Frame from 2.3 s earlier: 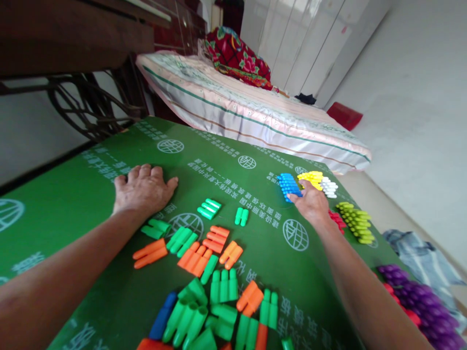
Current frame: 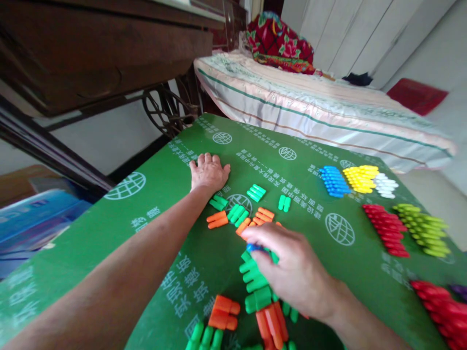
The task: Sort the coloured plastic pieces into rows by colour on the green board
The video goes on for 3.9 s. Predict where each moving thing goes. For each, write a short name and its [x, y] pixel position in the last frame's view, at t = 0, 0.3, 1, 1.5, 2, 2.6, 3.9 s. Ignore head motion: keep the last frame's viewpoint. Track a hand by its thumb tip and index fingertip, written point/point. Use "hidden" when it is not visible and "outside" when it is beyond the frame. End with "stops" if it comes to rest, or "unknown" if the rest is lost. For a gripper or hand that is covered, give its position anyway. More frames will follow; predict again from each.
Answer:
blue plastic piece: [255, 248] [304, 230] [332, 194] [336, 173] stops
left hand: [228, 165]/[217, 160] [228, 164]/[217, 159] [227, 161]/[215, 159] [227, 160]/[216, 159] [227, 161]/[215, 159] [228, 162]/[215, 159] [214, 172]/[209, 171]
right hand: [258, 250]/[239, 245] [307, 229]/[292, 220] [325, 198]/[326, 187] [332, 171]/[338, 161] unknown

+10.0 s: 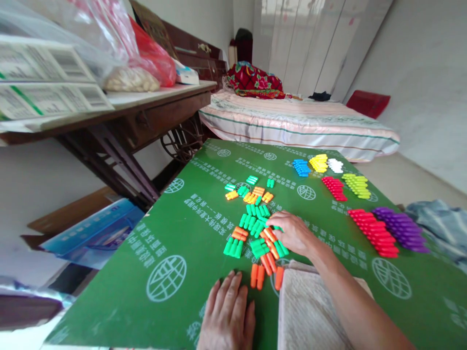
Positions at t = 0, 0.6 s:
right hand: [276, 230]/[267, 231] [275, 241]/[270, 242]

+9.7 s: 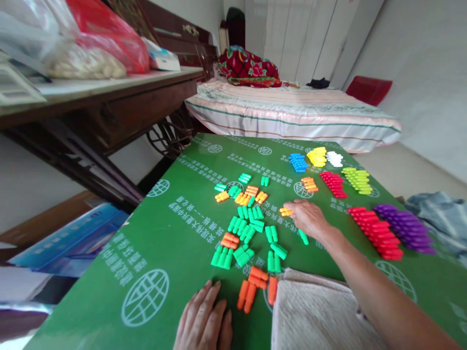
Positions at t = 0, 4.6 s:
orange plastic piece: [287, 211] [313, 189]
right hand: [294, 214]/[286, 211] [311, 199]/[318, 194]

